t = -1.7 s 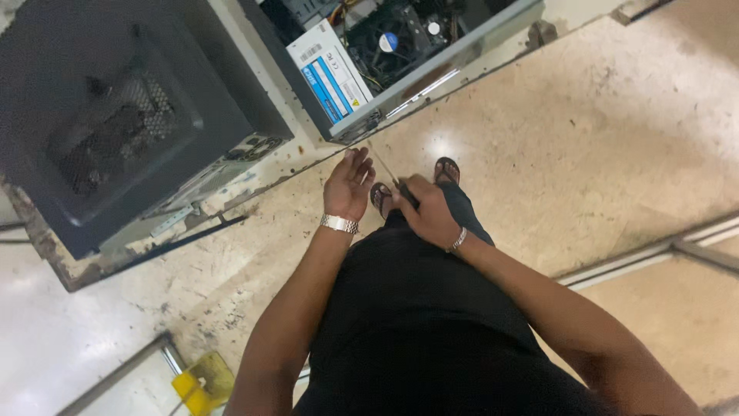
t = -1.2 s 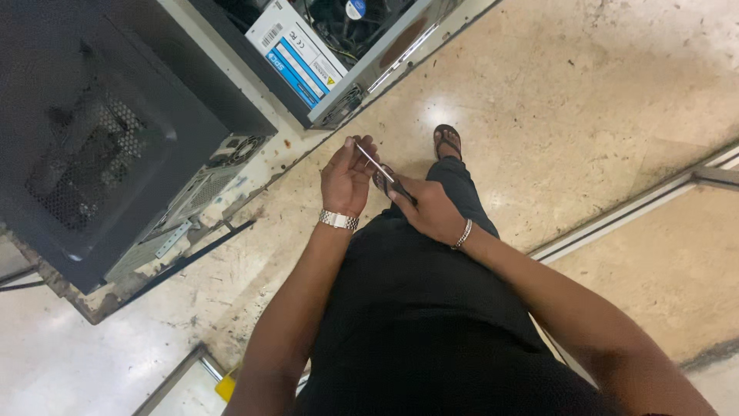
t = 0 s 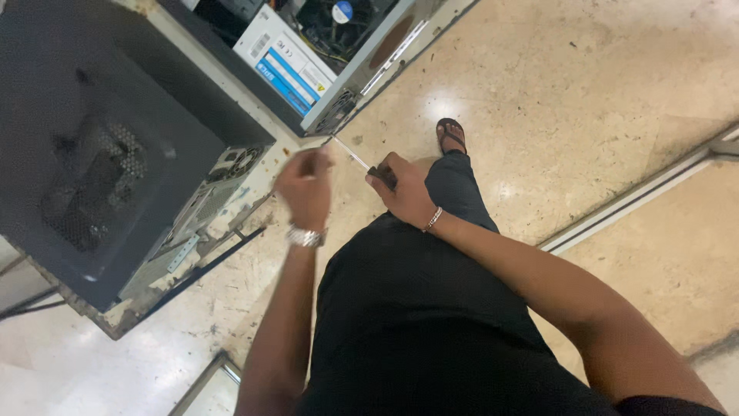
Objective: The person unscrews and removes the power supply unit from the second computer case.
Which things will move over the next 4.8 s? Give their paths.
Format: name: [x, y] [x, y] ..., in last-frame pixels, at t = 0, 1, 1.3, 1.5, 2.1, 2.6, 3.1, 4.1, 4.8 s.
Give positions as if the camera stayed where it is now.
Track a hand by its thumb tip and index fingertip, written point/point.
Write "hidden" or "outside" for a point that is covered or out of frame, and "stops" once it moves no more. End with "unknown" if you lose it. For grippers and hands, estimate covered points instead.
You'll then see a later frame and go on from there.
left hand: [327, 150]/[326, 151] [344, 112]/[264, 9] [345, 113]/[260, 9] [345, 112]/[259, 10] [346, 113]/[258, 9] [346, 115]/[256, 9] [344, 115]/[257, 10] [344, 117]/[253, 9] [342, 109]/[246, 7]
right hand: [370, 181]/[381, 178] [366, 186]/[379, 194] [369, 180]/[373, 187] [375, 175]/[373, 194] [368, 185]/[377, 191] [374, 177]/[379, 193] [368, 186]/[379, 200] [374, 177]/[375, 193] [368, 174]/[378, 190]

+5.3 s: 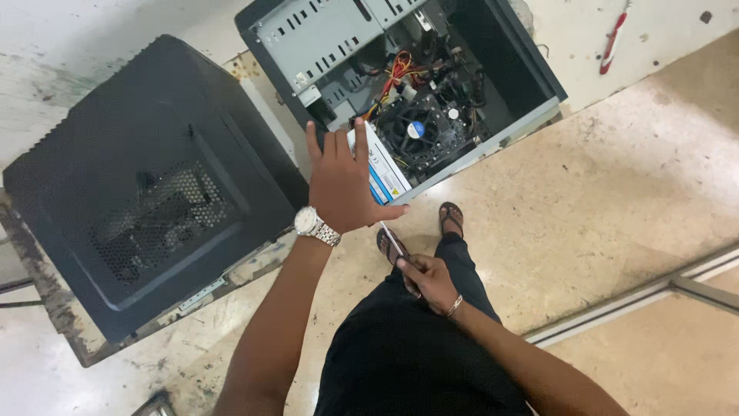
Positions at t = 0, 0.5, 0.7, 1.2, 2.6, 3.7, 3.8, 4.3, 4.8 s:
black-handled screwdriver: [401, 253] [404, 253] [414, 256] [634, 64] [432, 250] [428, 268] [426, 269] [426, 268] [437, 267]
left hand: [412, 210]/[364, 124] [411, 212]/[364, 126] [412, 213]/[364, 127] [453, 208]/[441, 185] [394, 241]/[397, 236] [387, 232]/[392, 221] [387, 232]/[393, 222] [385, 230]/[393, 221] [387, 236]/[392, 233]
right hand: [396, 268]/[403, 279] [405, 260]/[411, 277] [422, 266]/[425, 285] [614, 81]/[617, 79] [437, 276]/[432, 256] [433, 289]/[430, 274] [435, 289]/[427, 277] [429, 287]/[428, 270] [446, 283]/[447, 272]

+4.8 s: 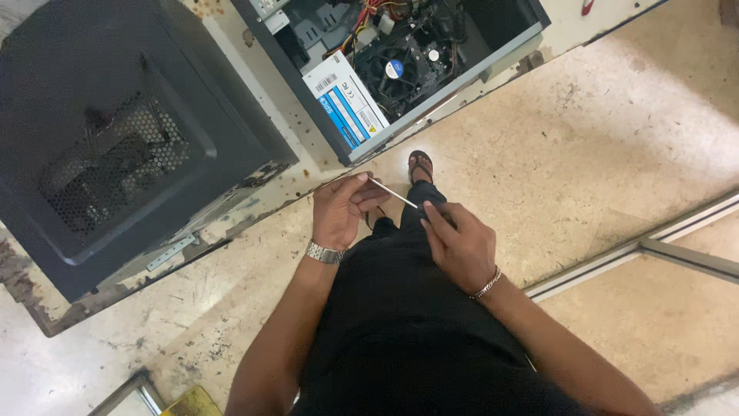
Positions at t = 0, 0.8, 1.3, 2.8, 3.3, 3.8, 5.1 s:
black-handled screwdriver: [416, 207] [400, 208] [396, 212] [397, 211] [393, 204] [389, 210] outside
left hand: [365, 182]/[370, 179] [360, 173]/[363, 168] [372, 186]/[374, 181] [373, 180]/[379, 179] [322, 141]/[320, 136] [360, 90]/[333, 61] [473, 78]/[431, 60]
right hand: [425, 223]/[426, 212] [404, 229]/[404, 213] [406, 222]/[391, 223] [402, 225]/[403, 231] [394, 228]/[402, 227] [395, 225]/[391, 238] outside/[601, 3]

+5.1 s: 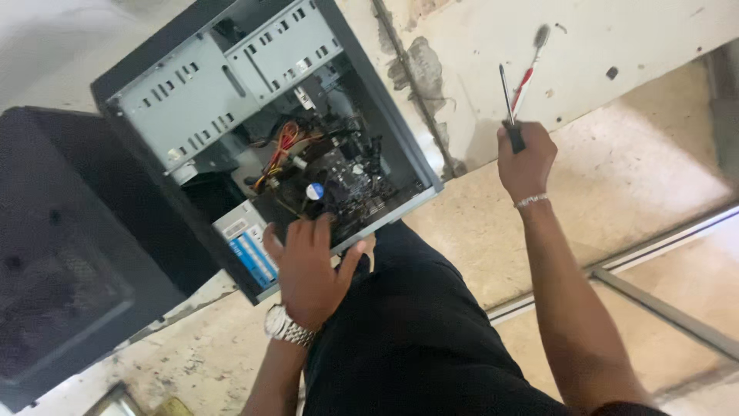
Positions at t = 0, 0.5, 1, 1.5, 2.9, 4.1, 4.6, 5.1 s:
black-handled screwdriver: [510, 116] [507, 77] [514, 85] [404, 281] [353, 329] [348, 283] [346, 289] [346, 292]
left hand: [365, 247]/[330, 222] [248, 251]/[250, 240] [254, 273]/[255, 264] [375, 294]/[381, 282] [319, 287]/[324, 281] [322, 259]/[328, 251] [332, 266]/[335, 261] [334, 265]/[335, 262]
right hand: [504, 132]/[511, 137] [510, 89]/[519, 103] [513, 96]/[523, 99] [395, 279]/[391, 277] [355, 347]/[359, 330] [351, 300]/[350, 288] [351, 299]/[347, 304] [351, 300]/[348, 306]

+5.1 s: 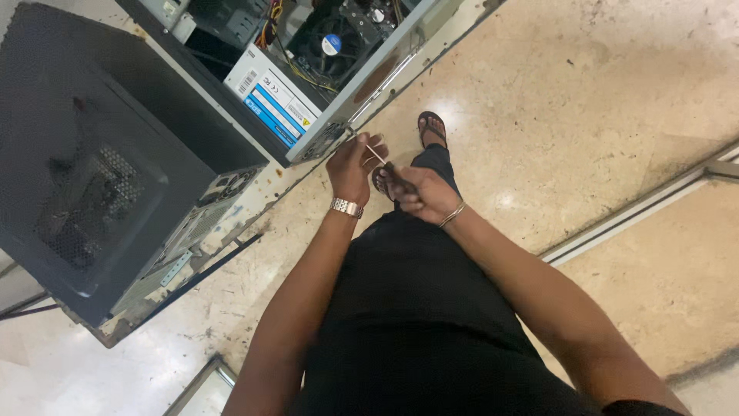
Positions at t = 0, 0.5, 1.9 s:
left hand: [366, 139]/[368, 142] [367, 136]/[368, 140] [290, 84]/[258, 68]

